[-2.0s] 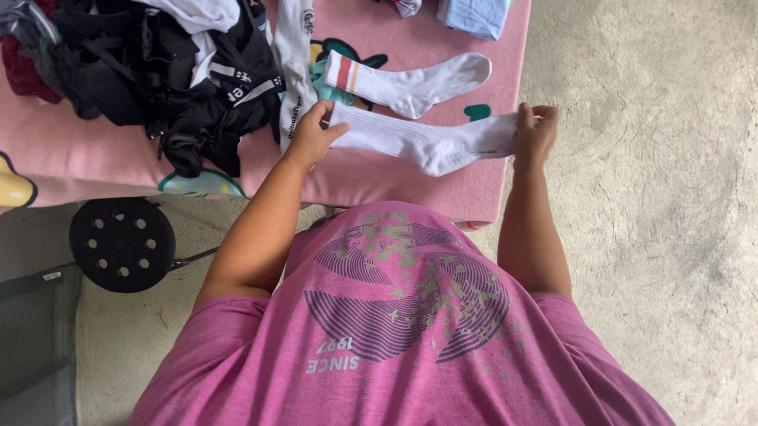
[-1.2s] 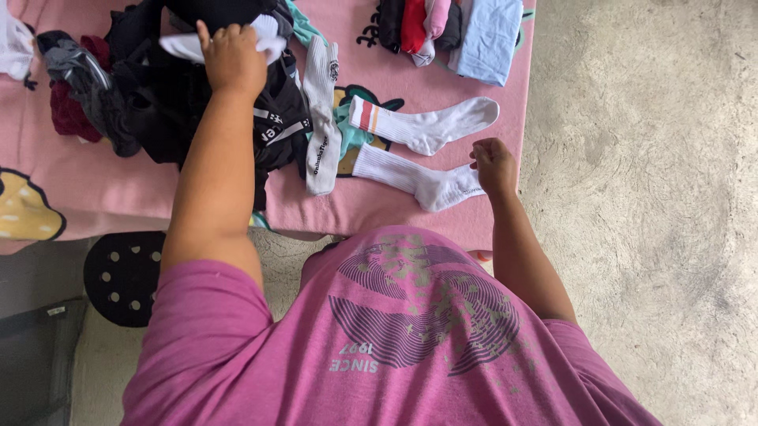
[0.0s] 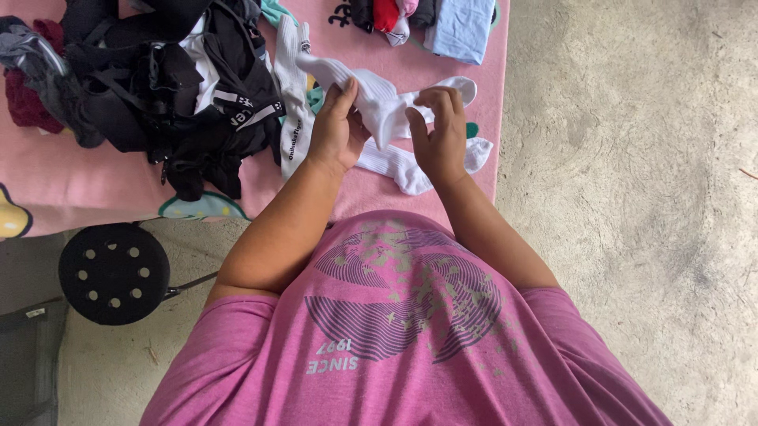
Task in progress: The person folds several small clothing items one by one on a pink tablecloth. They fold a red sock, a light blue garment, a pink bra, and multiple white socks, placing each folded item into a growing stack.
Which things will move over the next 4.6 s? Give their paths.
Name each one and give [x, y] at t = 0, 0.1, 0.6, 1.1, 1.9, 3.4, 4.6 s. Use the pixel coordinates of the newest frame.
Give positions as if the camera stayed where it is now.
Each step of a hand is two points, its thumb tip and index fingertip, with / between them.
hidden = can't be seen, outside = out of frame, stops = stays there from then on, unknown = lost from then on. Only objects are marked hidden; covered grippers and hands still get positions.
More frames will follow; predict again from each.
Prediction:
plain white ribbed sock: [372, 97] [371, 95] [370, 98] [396, 105] [438, 117] [400, 163] [403, 165]
left hand: [347, 80]/[357, 74] [346, 79]/[355, 74] [352, 85]/[352, 79] [381, 106]/[382, 99] [390, 130]/[394, 116] [324, 148]/[311, 141] [382, 180]/[389, 156]
right hand: [407, 113]/[414, 106] [401, 122]/[407, 110] [396, 125]/[403, 120] [405, 119]/[410, 97] [496, 72]/[505, 48] [488, 140]/[496, 145] [413, 178]/[422, 155]

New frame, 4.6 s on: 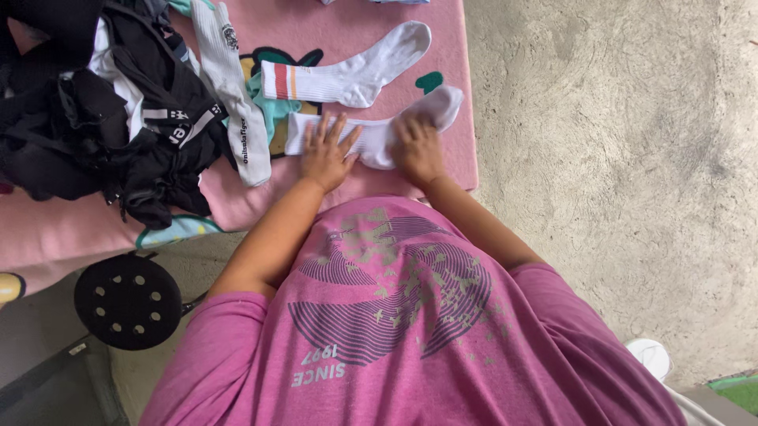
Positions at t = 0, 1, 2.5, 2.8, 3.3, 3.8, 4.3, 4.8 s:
plain white ribbed sock: [374, 144] [388, 145] [356, 109] [355, 107] [354, 118] [353, 120] [350, 121] [356, 129]
plain white ribbed sock: [374, 137] [389, 138] [359, 106] [356, 105] [354, 113] [352, 112] [348, 111] [353, 118]
left hand: [358, 156]/[360, 129] [382, 143]/[375, 114] [335, 95]/[317, 60] [373, 167]/[369, 153] [368, 173]/[365, 171] [371, 190]/[374, 171] [367, 157]/[362, 154] [344, 132]/[333, 127]
right hand: [390, 147]/[394, 121] [429, 98]/[446, 89] [380, 198]/[366, 178] [383, 187]/[376, 170] [385, 180]/[388, 161] [383, 177]/[376, 162] stops

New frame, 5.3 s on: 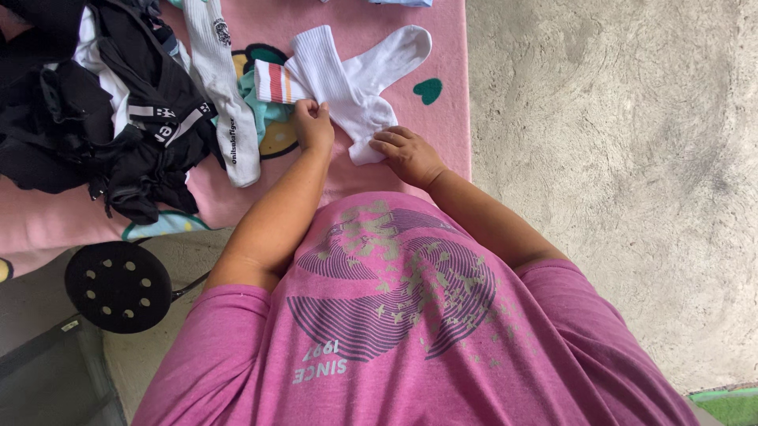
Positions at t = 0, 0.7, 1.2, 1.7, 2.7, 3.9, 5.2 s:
plain white ribbed sock: [355, 111] [350, 95] [349, 98] [347, 96] [374, 118] [378, 132] [373, 147]
plain white ribbed sock: [352, 104] [346, 89] [346, 91] [344, 89] [374, 118] [378, 129] [373, 144]
left hand: [326, 101]/[318, 106] [366, 131]/[362, 115] [331, 84]/[319, 85] [336, 77]/[316, 72] [359, 126]/[372, 92] [377, 161]/[366, 114] [370, 169]/[354, 89]
right hand: [384, 164]/[373, 144] [376, 127]/[374, 111] [380, 129]/[363, 114] [377, 135]/[359, 116] [374, 101]/[381, 84] [382, 143]/[389, 91] [378, 148]/[380, 134]

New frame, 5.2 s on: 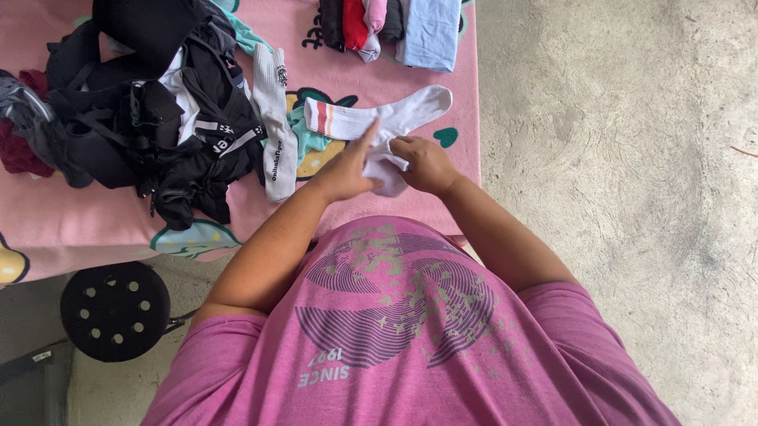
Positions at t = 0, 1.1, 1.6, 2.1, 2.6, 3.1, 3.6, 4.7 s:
plain white ribbed sock: [385, 166] [385, 137] [390, 128] [376, 125] [388, 141] [385, 138] [394, 120] [369, 124]
plain white ribbed sock: [385, 163] [382, 132] [390, 124] [376, 125] [388, 139] [385, 136] [394, 117] [369, 124]
left hand: [381, 186]/[373, 116] [352, 117]/[362, 113] [365, 117]/[371, 123] [365, 126]/[355, 124] [373, 126]/[366, 126] [369, 128]/[361, 126] [383, 136]/[376, 131] [359, 111]/[355, 93]
right hand: [389, 166]/[392, 154] [379, 148]/[382, 118] [391, 136]/[399, 112] [370, 145]/[386, 115] [392, 157]/[392, 114] [376, 157]/[392, 98] [396, 128]/[407, 95] [370, 156]/[402, 89]

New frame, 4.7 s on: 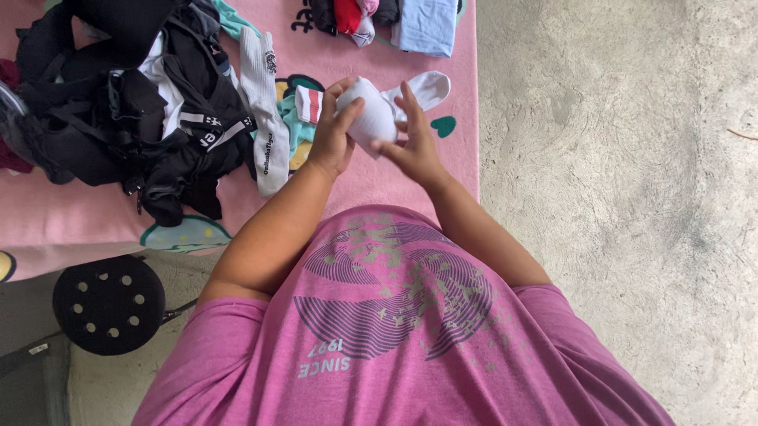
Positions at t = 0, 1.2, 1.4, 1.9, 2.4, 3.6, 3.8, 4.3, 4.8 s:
plain white ribbed sock: [368, 116] outside outside outside stops
plain white ribbed sock: [368, 116] outside outside outside stops
white sock with red and orange stripes: [393, 101] [393, 101] [393, 101] [386, 114] [402, 133] [395, 121] stops
off-white sock with black lettering: [265, 111] [265, 111] [265, 111] [265, 111] [265, 111] [333, 134] [329, 135] [335, 105] [347, 125]
left hand: [358, 101]/[354, 81] outside outside [322, 113]/[290, 96] [341, 137]/[328, 129] [331, 150]/[331, 148] [315, 135]/[331, 134] [331, 111]/[334, 111] [328, 115]/[334, 109]
right hand: [369, 149]/[403, 78] [420, 130]/[423, 121] [430, 119]/[432, 112] [456, 91]/[471, 87] [497, 91]/[501, 89] [355, 137]/[356, 132] [344, 154]/[345, 144] [359, 113]/[365, 115] [365, 111]/[349, 120]

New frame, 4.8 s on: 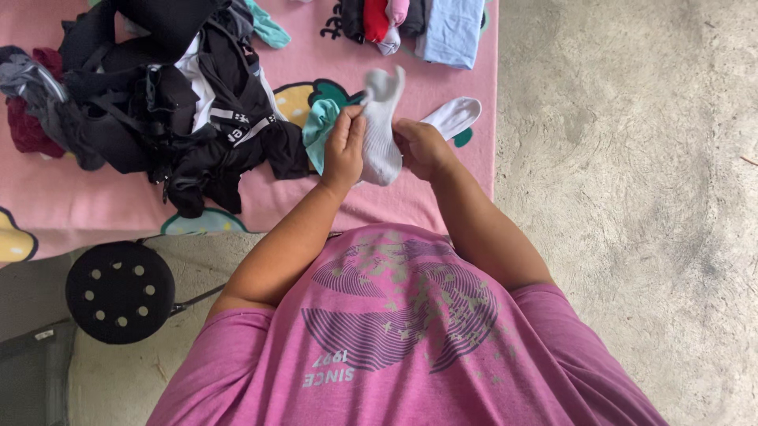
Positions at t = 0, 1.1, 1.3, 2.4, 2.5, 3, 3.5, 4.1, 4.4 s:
white sock with red and orange stripes: [436, 123] [436, 123] [436, 123] [436, 123] [436, 123] [403, 135] [396, 114] [175, 56] [175, 56]
off-white sock with black lettering: [380, 130] [408, 122] [412, 105] [422, 133] [431, 128] [460, 118] [470, 123] [413, 126] [413, 135]
left hand: [362, 119]/[368, 114] [398, 107]/[396, 103] [374, 84]/[386, 78] [401, 117]/[415, 120] [428, 158]/[430, 154] [391, 151]/[380, 130] [391, 119]/[384, 105] [364, 113]/[371, 124] [408, 145]/[411, 125]
right hand: [397, 117]/[380, 125] [420, 97]/[418, 100] [444, 81]/[442, 90] [448, 92]/[445, 103] [456, 88]/[450, 96] [490, 96]/[482, 89] [506, 101]/[498, 90] [445, 126]/[436, 113] [463, 134]/[406, 150]

